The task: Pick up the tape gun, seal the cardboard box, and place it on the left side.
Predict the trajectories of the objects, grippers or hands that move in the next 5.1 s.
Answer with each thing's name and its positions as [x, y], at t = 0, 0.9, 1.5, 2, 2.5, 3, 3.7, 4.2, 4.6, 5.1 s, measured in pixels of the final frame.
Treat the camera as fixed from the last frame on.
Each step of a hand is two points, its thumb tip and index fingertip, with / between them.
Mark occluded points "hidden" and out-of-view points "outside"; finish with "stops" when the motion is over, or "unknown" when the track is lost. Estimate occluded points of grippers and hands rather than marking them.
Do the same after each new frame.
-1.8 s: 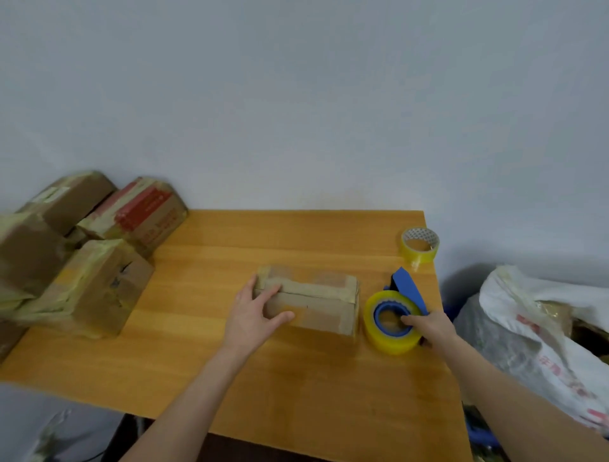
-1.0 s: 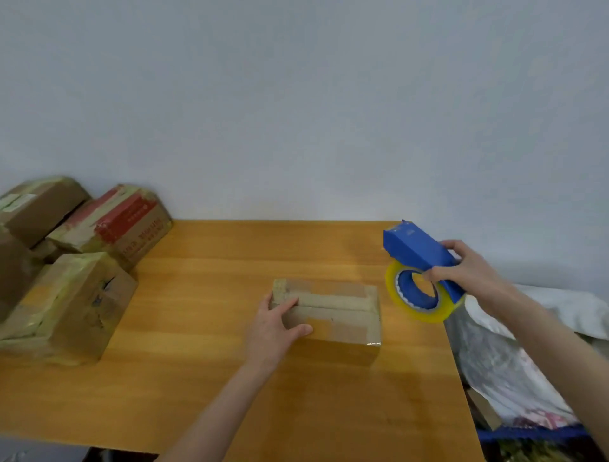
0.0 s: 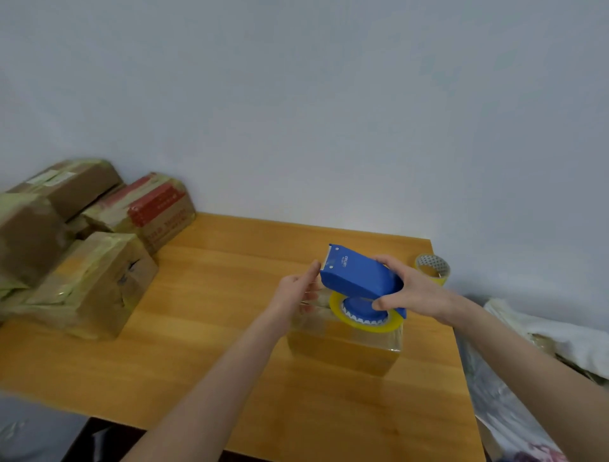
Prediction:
small taped cardboard box: [344, 333] [344, 333] [344, 333] [344, 333] [348, 328] [347, 326] [344, 325] [340, 326] [339, 323] [337, 320]
blue tape gun with yellow tape roll: [364, 288] [342, 288] [367, 295] [362, 295] [360, 293] [404, 304] [401, 304] [407, 312] [404, 312] [422, 327]
left hand: [316, 261]/[320, 281] [291, 278]/[291, 287] [279, 298]/[278, 310] [283, 300]/[280, 284] [320, 335]/[314, 292] [321, 336]/[313, 291] [335, 337]/[338, 292] [330, 342]/[335, 296] [337, 327]/[333, 294] [328, 325]/[326, 292]
right hand: [374, 308]/[362, 265] [346, 300]/[332, 262] [364, 304]/[352, 265] [356, 303]/[348, 262] [358, 304]/[352, 266] [397, 309]/[387, 277] [392, 311]/[386, 272] [404, 316]/[392, 287] [398, 319]/[388, 283] [419, 337]/[410, 300]

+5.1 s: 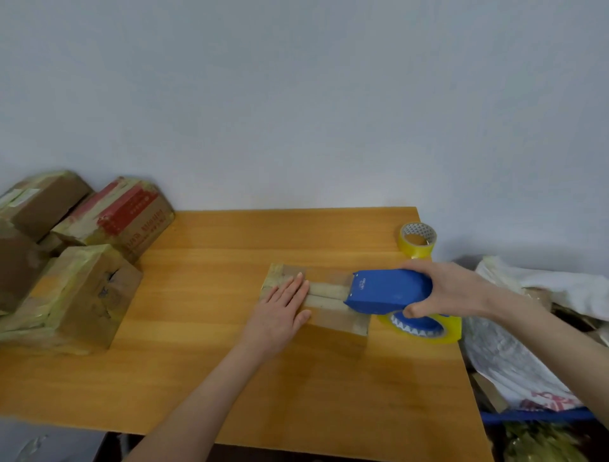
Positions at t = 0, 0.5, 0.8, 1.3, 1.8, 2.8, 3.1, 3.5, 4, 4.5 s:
small taped cardboard box: [316, 305] [303, 304] [301, 301] [302, 300] [291, 295] [296, 292] [299, 289] [297, 297] [293, 296] [312, 274]
blue tape gun with yellow tape roll: [402, 301] [388, 300] [388, 299] [402, 309] [390, 305] [399, 317] [391, 312] [412, 321] [398, 286] [408, 291]
left hand: [307, 312]/[306, 275] [320, 309]/[317, 275] [320, 309]/[315, 277] [342, 314]/[327, 275] [328, 311]/[321, 275] [336, 296]/[333, 269] [338, 298]/[336, 270] [336, 302]/[334, 274] [353, 291]/[313, 263] [336, 312]/[320, 265]
right hand: [400, 312]/[390, 275] [381, 311]/[373, 266] [389, 312]/[372, 272] [405, 320]/[390, 278] [400, 324]/[381, 282] [409, 335]/[393, 290] [397, 325]/[379, 285] [402, 326]/[396, 306] [390, 284]/[401, 264] [403, 297]/[410, 270]

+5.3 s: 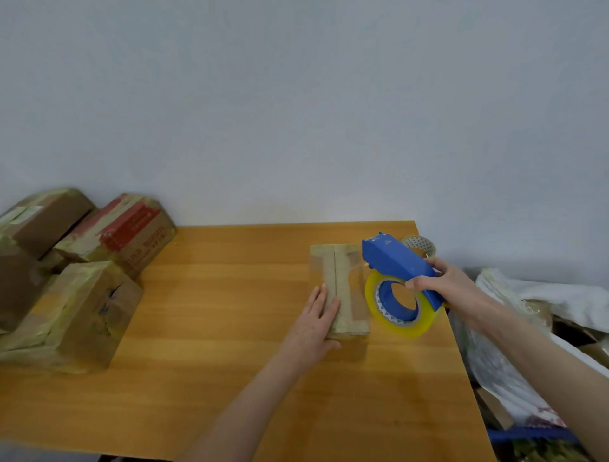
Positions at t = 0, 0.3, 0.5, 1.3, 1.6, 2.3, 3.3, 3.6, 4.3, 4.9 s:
blue tape gun with yellow tape roll: [402, 284] [407, 270] [402, 269] [387, 287] [378, 296] [380, 297] [426, 333] [410, 336] [391, 333] [433, 344]
left hand: [339, 340]/[336, 290] [335, 339]/[339, 291] [336, 348]/[335, 288] [332, 274]/[334, 282] [325, 283]/[327, 285] [322, 287]/[322, 289] [302, 325]/[302, 328] [298, 322]/[297, 323] [311, 315]/[305, 287] [339, 347]/[336, 305]
right hand: [404, 290]/[405, 267] [414, 280]/[411, 254] [414, 281]/[405, 255] [407, 308]/[387, 268] [388, 319]/[376, 268] [386, 317]/[378, 268] [431, 352]/[419, 308] [413, 353]/[401, 311] [389, 352]/[378, 303] [434, 360]/[412, 307]

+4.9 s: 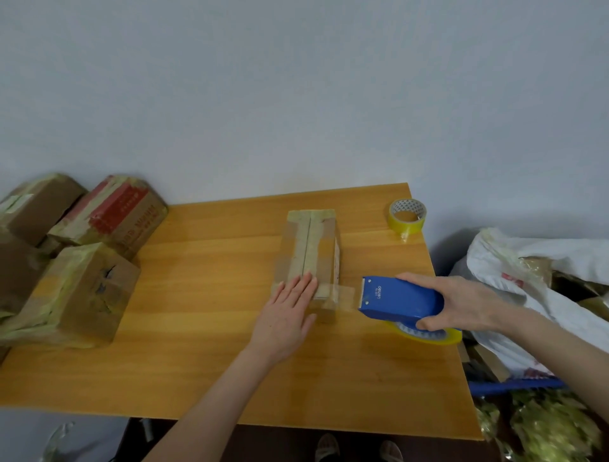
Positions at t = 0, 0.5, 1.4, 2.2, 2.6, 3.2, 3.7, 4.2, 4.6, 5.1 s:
small taped cardboard box: [308, 264] [310, 263] [306, 262] [304, 260] [301, 263] [302, 257] [303, 257] [299, 258] [292, 260] [279, 280]
blue tape gun with yellow tape roll: [409, 307] [384, 309] [380, 289] [370, 294] stops
left hand: [315, 314]/[314, 274] [321, 308]/[324, 274] [327, 306]/[322, 271] [286, 278]/[281, 272] [276, 290]/[271, 284] [299, 303]/[274, 279] [290, 302]/[273, 261] [281, 280]/[272, 263] [287, 285]/[271, 244] [266, 272]/[242, 265]
right hand: [410, 322]/[390, 272] [381, 317]/[361, 274] [382, 274]/[391, 273] [315, 277]/[337, 264] [319, 285]/[340, 268] [308, 298]/[332, 265] [322, 297]/[324, 261] [320, 283]/[318, 262] [313, 276]/[307, 271] [297, 276]/[307, 260]

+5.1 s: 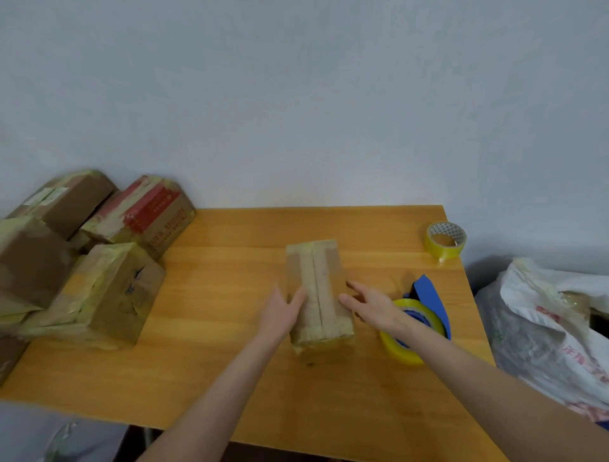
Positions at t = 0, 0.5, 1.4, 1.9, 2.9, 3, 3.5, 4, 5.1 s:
small taped cardboard box: [319, 298] [353, 279] [353, 282] [353, 287] [353, 287] [353, 287] [353, 287] [353, 287] [334, 282]
blue tape gun with yellow tape roll: [417, 321] [416, 322] [417, 307] [432, 261] [404, 297] [403, 301] [461, 326] [440, 331] [409, 330]
left hand: [306, 289]/[278, 279] [343, 291]/[332, 263] [352, 298]/[333, 268] [334, 250]/[328, 249] [345, 266]/[344, 274] [343, 273]/[340, 280] [295, 298]/[293, 305] [307, 306]/[303, 312] [355, 319]/[351, 287]
right hand: [338, 296]/[346, 278] [412, 295]/[438, 281] [405, 303]/[416, 298] [449, 285]/[425, 242] [411, 317]/[399, 267] [408, 320]/[399, 270] [464, 344]/[451, 300] [446, 354]/[439, 314] [406, 347]/[394, 293]

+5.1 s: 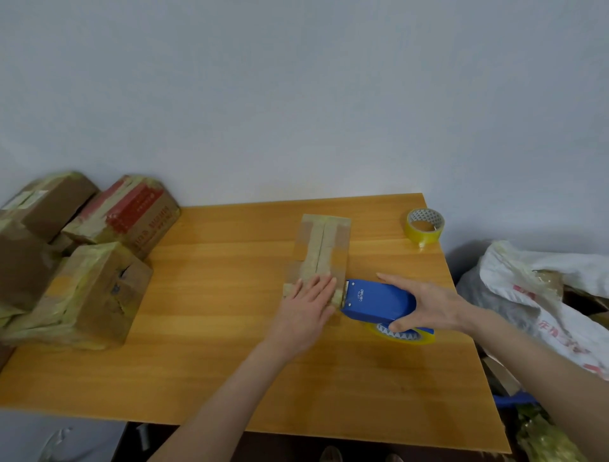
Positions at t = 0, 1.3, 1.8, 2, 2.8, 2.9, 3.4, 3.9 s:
blue tape gun with yellow tape roll: [388, 309] [397, 297] [404, 292] stops
left hand: [336, 301]/[333, 272] [333, 303]/[330, 277] [295, 275]/[283, 255] [290, 278]/[280, 262] [318, 285]/[289, 273] [312, 285]/[300, 282] [303, 286]/[294, 280] [304, 297]/[296, 288]
right hand: [386, 326]/[375, 276] [377, 297]/[377, 269] [403, 273]/[410, 287] [416, 275]/[419, 289] [322, 283]/[358, 262] [327, 286]/[358, 267] [345, 283]/[357, 270] [346, 296]/[360, 269]

